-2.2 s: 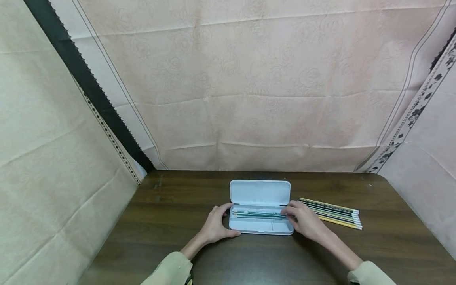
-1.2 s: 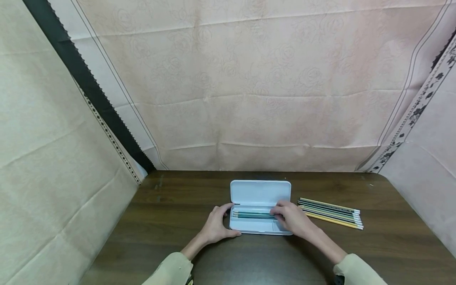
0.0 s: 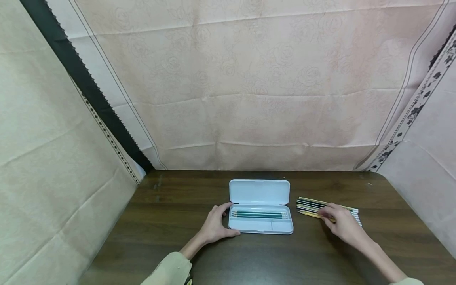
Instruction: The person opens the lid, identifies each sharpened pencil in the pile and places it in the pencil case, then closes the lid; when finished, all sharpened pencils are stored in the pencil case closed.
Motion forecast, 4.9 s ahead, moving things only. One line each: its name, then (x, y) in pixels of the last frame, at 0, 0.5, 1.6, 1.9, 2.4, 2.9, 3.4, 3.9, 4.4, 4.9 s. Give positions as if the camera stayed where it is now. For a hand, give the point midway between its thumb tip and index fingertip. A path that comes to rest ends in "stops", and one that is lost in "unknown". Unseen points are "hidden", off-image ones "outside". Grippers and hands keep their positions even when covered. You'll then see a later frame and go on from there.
yellow pencil: (327, 219) (327, 219) (329, 219) (329, 219) (326, 218) (316, 215) (304, 214) (288, 211) (276, 211) (264, 210)
right hand: (318, 217) (336, 223) (342, 226) (343, 226) (340, 224) (329, 220) (313, 217) (297, 214) (285, 213) (278, 213)

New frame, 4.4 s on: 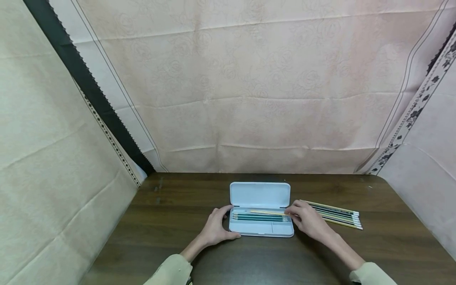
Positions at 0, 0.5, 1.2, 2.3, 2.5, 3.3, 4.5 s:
yellow pencil: (276, 213) (264, 213) (261, 211) stops
right hand: (286, 216) (279, 216) (276, 214) (335, 223) (341, 225) (345, 227) (345, 228)

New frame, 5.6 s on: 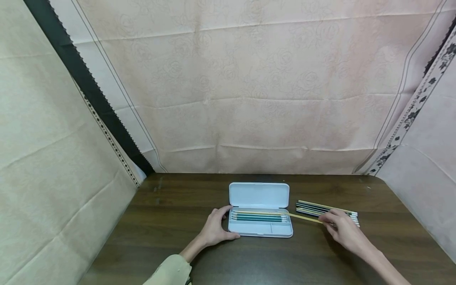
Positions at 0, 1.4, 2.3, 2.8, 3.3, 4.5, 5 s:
yellow pencil: (308, 219) (265, 215) (259, 216) stops
right hand: (319, 223) (281, 221) (274, 221) (305, 210) (336, 214) (341, 217) (341, 217)

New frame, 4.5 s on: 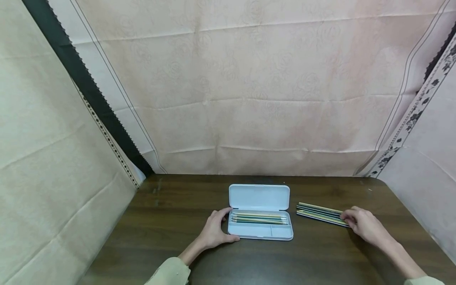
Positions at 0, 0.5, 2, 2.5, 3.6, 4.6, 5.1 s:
green pencil: (326, 214) (326, 215) (324, 215) (315, 215) (276, 215) (261, 217) (259, 216)
right hand: (342, 220) (342, 219) (337, 220) (327, 219) (289, 218) (276, 219) (274, 218)

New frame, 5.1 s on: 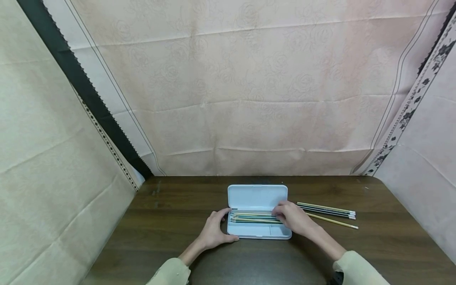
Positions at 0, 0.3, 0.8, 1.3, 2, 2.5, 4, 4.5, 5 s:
light blue pencil case: (259, 211) (259, 211) (259, 211) (259, 211) (259, 211) (259, 212) (259, 222) stops
left hand: (234, 223) (235, 223) (235, 223) (233, 223) (233, 223) (233, 223) (231, 224) (226, 219) (230, 217)
right hand: (272, 218) (271, 218) (278, 214) (304, 212) (286, 188) (284, 188) (286, 211) (286, 217) (285, 222)

